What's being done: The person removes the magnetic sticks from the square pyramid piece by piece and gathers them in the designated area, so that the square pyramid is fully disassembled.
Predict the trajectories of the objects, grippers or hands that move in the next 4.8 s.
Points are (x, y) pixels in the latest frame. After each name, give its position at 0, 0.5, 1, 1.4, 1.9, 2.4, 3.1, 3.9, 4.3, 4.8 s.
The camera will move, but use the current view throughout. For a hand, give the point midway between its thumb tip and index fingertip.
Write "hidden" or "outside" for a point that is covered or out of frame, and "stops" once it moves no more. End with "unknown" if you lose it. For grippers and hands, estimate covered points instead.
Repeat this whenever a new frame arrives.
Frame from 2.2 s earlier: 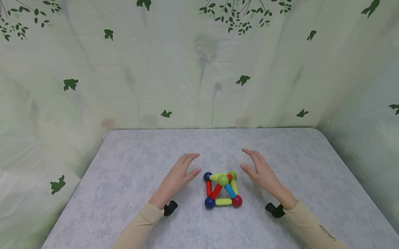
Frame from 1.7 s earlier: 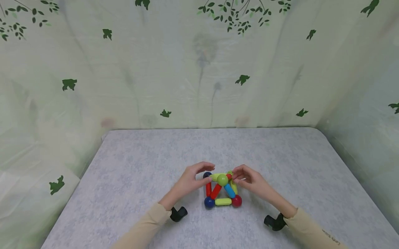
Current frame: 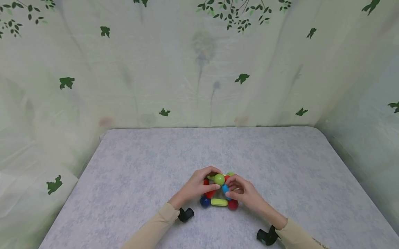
magnetic stick-and-ball pyramid frame: (219, 191) (219, 190) (218, 192) (209, 189) (212, 191) (213, 192) (213, 194) (210, 199) (210, 198) (219, 190)
green magnetic ball: (219, 180) (219, 179) (215, 178) (209, 175) (212, 177) (214, 177) (213, 176) (205, 165) (202, 156) (203, 149)
blue magnetic stick: (226, 192) (226, 192) (219, 196) (201, 193) (203, 194) (203, 194) (204, 195) (201, 193) (201, 191) (211, 179)
red magnetic stick: (227, 178) (227, 178) (227, 185) (215, 191) (217, 193) (218, 194) (216, 199) (208, 204) (207, 203) (212, 192)
lime green magnetic stick: (211, 178) (211, 176) (214, 176) (217, 175) (220, 177) (222, 178) (223, 183) (222, 193) (222, 194) (229, 190)
red magnetic stick: (210, 194) (209, 193) (206, 181) (201, 175) (204, 175) (206, 176) (207, 177) (216, 184) (217, 184) (227, 177)
green magnetic ball: (231, 175) (232, 177) (237, 187) (221, 203) (224, 204) (223, 207) (220, 213) (207, 220) (205, 218) (206, 204)
lime green magnetic stick: hidden (231, 191) (227, 199) (208, 201) (210, 202) (210, 204) (207, 206) (198, 207) (197, 204) (205, 189)
left hand: (215, 180) (215, 179) (212, 178) (208, 176) (211, 178) (211, 178) (210, 175) (201, 165) (198, 156) (199, 150)
right hand: (219, 187) (219, 177) (220, 186) (216, 196) (216, 175) (214, 178) (216, 183) (218, 198) (219, 201) (224, 199)

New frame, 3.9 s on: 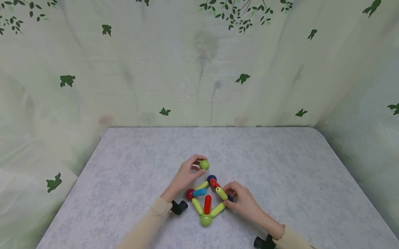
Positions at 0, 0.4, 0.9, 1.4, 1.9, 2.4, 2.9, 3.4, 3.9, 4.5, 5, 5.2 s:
magnetic stick-and-ball pyramid frame: (209, 199) (210, 198) (218, 190) stops
green magnetic ball: (204, 165) (202, 156) (203, 149) (209, 143) stops
blue magnetic stick: (200, 192) (200, 190) (211, 178) (211, 179) (211, 179) (211, 179) (211, 179) (211, 179) (209, 173) (190, 158) (178, 148) (177, 146)
red magnetic stick: (208, 204) (206, 203) (212, 191) stops
lime green magnetic stick: (221, 193) (221, 194) (229, 190) stops
red magnetic stick: (215, 184) (217, 183) (227, 177) stops
green magnetic ball: (206, 219) (204, 218) (206, 204) stops
lime green magnetic stick: (198, 206) (197, 203) (204, 188) stops
left hand: (201, 165) (198, 155) (199, 150) (204, 143) (204, 141) (196, 148) (203, 175) (209, 180) (207, 174) (186, 158) (175, 148) (174, 146)
right hand: (217, 197) (219, 201) (224, 198) (224, 200) (226, 185) (224, 173) (222, 174) stops

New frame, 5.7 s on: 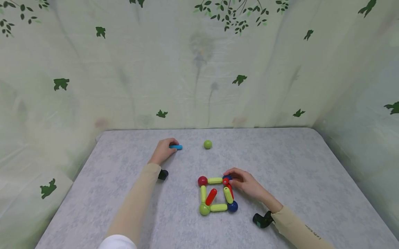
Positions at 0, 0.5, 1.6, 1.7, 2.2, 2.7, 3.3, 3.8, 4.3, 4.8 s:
red magnetic stick: (211, 197) (211, 197) (211, 197) (211, 197) (211, 199) (205, 184) (179, 160) (176, 154) stops
green magnetic ball: (204, 210) (205, 209) (205, 209) (205, 210) (205, 212) (204, 212) (204, 211) (204, 210) (203, 211) (199, 203)
left hand: (172, 146) (170, 146) (206, 192) (207, 195) (210, 200) (203, 184) (176, 160) (170, 153) stops

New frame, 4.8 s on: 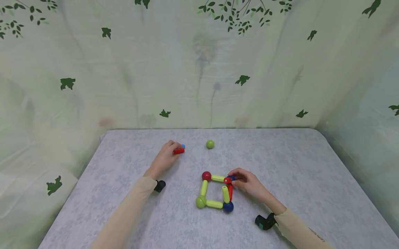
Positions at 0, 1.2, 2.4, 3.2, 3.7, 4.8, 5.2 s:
magnetic stick-and-ball pyramid frame: (216, 192) (217, 180) (216, 184) stops
lime green magnetic stick: (226, 194) (214, 184) (198, 171) (178, 153) stops
red magnetic stick: (228, 181) (228, 181) (225, 185) (225, 186) stops
green magnetic ball: (201, 202) (201, 171) stops
lime green magnetic stick: (204, 188) hidden (203, 183) (204, 184) (204, 183) (204, 180) (204, 179)
left hand: (175, 152) (211, 185) (196, 171) (175, 153) (176, 154) (222, 190) (223, 193)
right hand: (224, 178) (225, 182) (219, 169) stops

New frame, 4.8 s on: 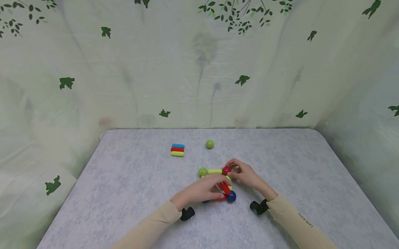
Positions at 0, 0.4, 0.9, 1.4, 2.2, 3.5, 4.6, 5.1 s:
red magnetic stick: (226, 188) (225, 189) (222, 190) (212, 186) (182, 164) (178, 158) stops
left hand: (222, 190) (223, 193) (218, 193) (211, 188) (181, 166) (178, 158) (200, 174) (201, 175)

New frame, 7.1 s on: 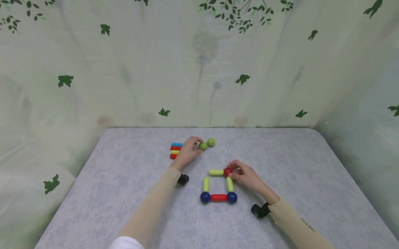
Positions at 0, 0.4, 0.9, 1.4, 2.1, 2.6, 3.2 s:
lime green magnetic stick: (216, 173) (216, 173) (216, 172) (213, 170) (192, 164) (177, 161) hidden
left hand: (197, 147) (203, 161) (211, 173) (211, 171) (188, 164) (171, 161) (181, 166)

